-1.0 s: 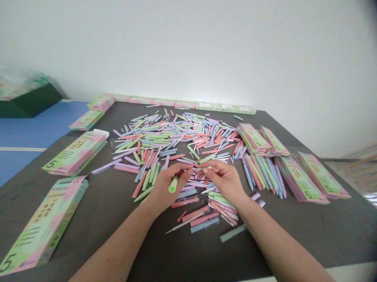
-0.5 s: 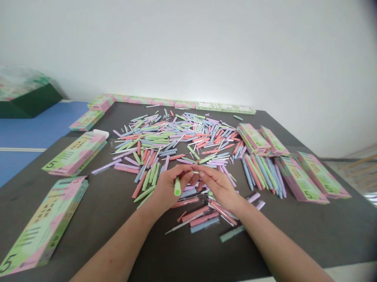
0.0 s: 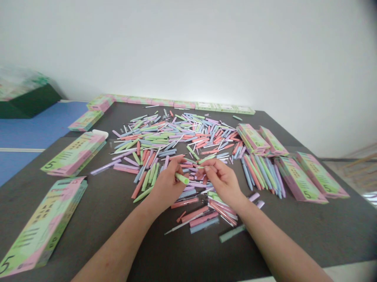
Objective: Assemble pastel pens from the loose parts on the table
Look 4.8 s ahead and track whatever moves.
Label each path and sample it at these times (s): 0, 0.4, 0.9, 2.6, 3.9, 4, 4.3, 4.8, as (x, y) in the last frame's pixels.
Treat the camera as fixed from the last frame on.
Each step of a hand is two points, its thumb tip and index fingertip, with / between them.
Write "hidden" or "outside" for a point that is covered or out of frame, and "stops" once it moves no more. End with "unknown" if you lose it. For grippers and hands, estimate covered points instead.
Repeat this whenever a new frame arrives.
green pen barrel: (182, 179) (188, 171) (193, 169) hidden hidden (186, 159) (190, 163) (196, 172)
thin white pen refill: hidden hidden hidden hidden (209, 158) (210, 159) (209, 164) (208, 171)
left hand: (187, 175)/(187, 161) (180, 172)/(187, 165) (188, 173)/(193, 163) unknown
right hand: (206, 168)/(202, 168) (210, 170)/(204, 169) (207, 167)/(203, 168) (193, 181)/(191, 183) (219, 162)/(216, 159) (219, 163)/(217, 161) (216, 167)/(214, 164) (210, 167)/(204, 169)

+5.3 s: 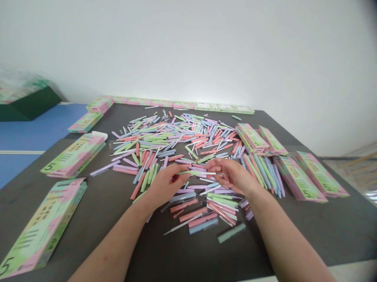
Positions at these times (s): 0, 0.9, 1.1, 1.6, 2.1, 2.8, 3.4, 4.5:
green pen barrel: (186, 172) (184, 173) (185, 174) (183, 173) (174, 164) stops
thin white pen refill: (204, 173) (202, 168) (202, 170) (201, 167) (188, 153) (188, 152) (188, 153) (190, 155)
left hand: (189, 175)/(190, 172) (188, 173)/(189, 171) (188, 176)/(190, 176) (188, 174)/(189, 171) (180, 164)/(182, 159) (178, 163)/(180, 160) (180, 164)/(181, 160) (181, 166)/(182, 159)
right hand: (214, 160)/(207, 168) (211, 167)/(211, 167) (209, 168)/(210, 168) (216, 159)/(210, 157) (223, 152)/(220, 154) (214, 159)/(207, 158) (233, 189)/(228, 190) (222, 187)/(217, 187)

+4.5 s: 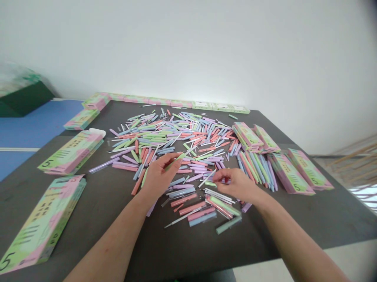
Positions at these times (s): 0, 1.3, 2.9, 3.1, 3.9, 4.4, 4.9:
green pen barrel: (174, 161) (175, 160) (175, 164) (175, 164) (177, 164) (182, 169) (182, 168)
thin white pen refill: (189, 151) (190, 150) (190, 152) (191, 152) (194, 152) (201, 160) (200, 157)
blue pen cap: (203, 219) (192, 208) (189, 200) stops
pink pen cap: (201, 214) (187, 206) (185, 201) stops
thin white pen refill: (182, 218) (175, 214) stops
left hand: (181, 161)/(181, 156) (182, 162)/(182, 154) (180, 163)/(183, 160) (180, 163)/(183, 160) (181, 163)/(185, 161) (187, 169)/(191, 166) (186, 169)/(191, 166)
right hand: (219, 182)/(214, 182) (191, 221)/(185, 190) unknown

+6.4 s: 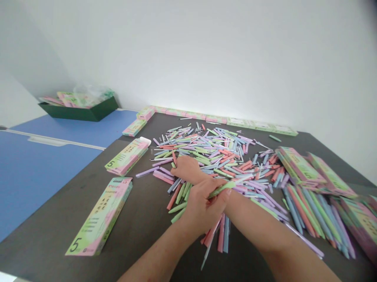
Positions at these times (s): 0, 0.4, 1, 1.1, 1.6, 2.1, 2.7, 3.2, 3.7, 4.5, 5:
green pen barrel: (223, 189) (218, 187) (213, 184) (213, 185) (217, 189) (223, 193) stops
green tapered pen section: hidden (209, 164) (275, 186) (281, 184) (291, 187) (263, 193) (256, 194) (251, 196) (246, 197) stops
left hand: (227, 191)/(231, 186) (223, 188)/(226, 183) (220, 188)/(220, 180) (221, 190)/(221, 180) (224, 193)/(226, 184) (229, 198)/(232, 192) (229, 199)/(234, 193) (230, 200)/(236, 196) (230, 200)/(236, 196) (229, 199)/(234, 194) (227, 197)/(233, 194)
right hand: (173, 169)/(176, 168) (209, 161)/(207, 165) (279, 188)/(276, 182) (286, 188)/(283, 182) (294, 189)/(291, 183) (263, 197)/(258, 190) (256, 199)/(252, 192) (251, 200)/(249, 196) (251, 192)/(252, 207) (251, 195)/(251, 208) (249, 196)/(247, 201)

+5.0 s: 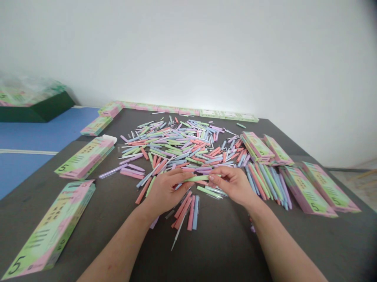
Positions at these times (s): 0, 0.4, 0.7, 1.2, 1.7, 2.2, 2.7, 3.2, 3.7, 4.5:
green pen barrel: (188, 179) (188, 179) (188, 179) (189, 179) (187, 172) (189, 172) (187, 170) (187, 171) (180, 166) (183, 170)
green tapered pen section: (206, 178) (209, 177) (206, 178) (208, 177) (205, 173) (205, 174) (206, 172) (203, 176) (197, 173) (195, 179)
left hand: (191, 182)/(197, 178) (191, 182)/(198, 178) (190, 182)/(197, 178) (190, 182)/(196, 177) (177, 165)/(183, 169) (180, 169)/(184, 172) (175, 166)/(178, 170) (176, 167)/(180, 169) (174, 163)/(173, 159) (180, 166)/(178, 158)
right hand: (209, 177)/(209, 182) (209, 181)/(206, 172) (209, 174)/(213, 189) (205, 178)/(204, 181) (209, 175)/(207, 175) (209, 172)/(210, 183) (208, 177)/(205, 172) (207, 176)/(205, 181) (204, 179)/(200, 173) (199, 185)/(196, 182)

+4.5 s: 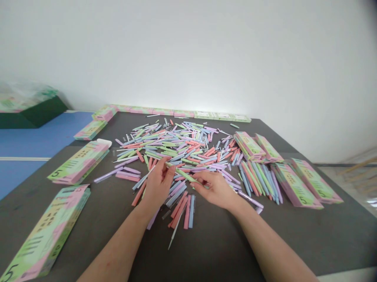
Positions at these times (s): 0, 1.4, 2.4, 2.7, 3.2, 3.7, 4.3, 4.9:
green pen barrel: hidden (205, 191) (205, 191) (205, 191) (202, 198) (201, 196) (197, 178) (197, 179)
left hand: (174, 166)/(173, 159) (176, 173)/(180, 171) (189, 188)/(198, 180) (196, 196)/(204, 193) (194, 198)/(200, 196) (193, 195)/(197, 194) (192, 183)/(194, 180) (195, 187)/(199, 183)
right hand: (193, 185)/(190, 182) (245, 172)/(242, 172) (228, 169)/(227, 170) (226, 178)/(224, 179) (214, 182)/(214, 183) (212, 176)/(213, 178) (211, 174)/(205, 170) (206, 171)/(201, 169)

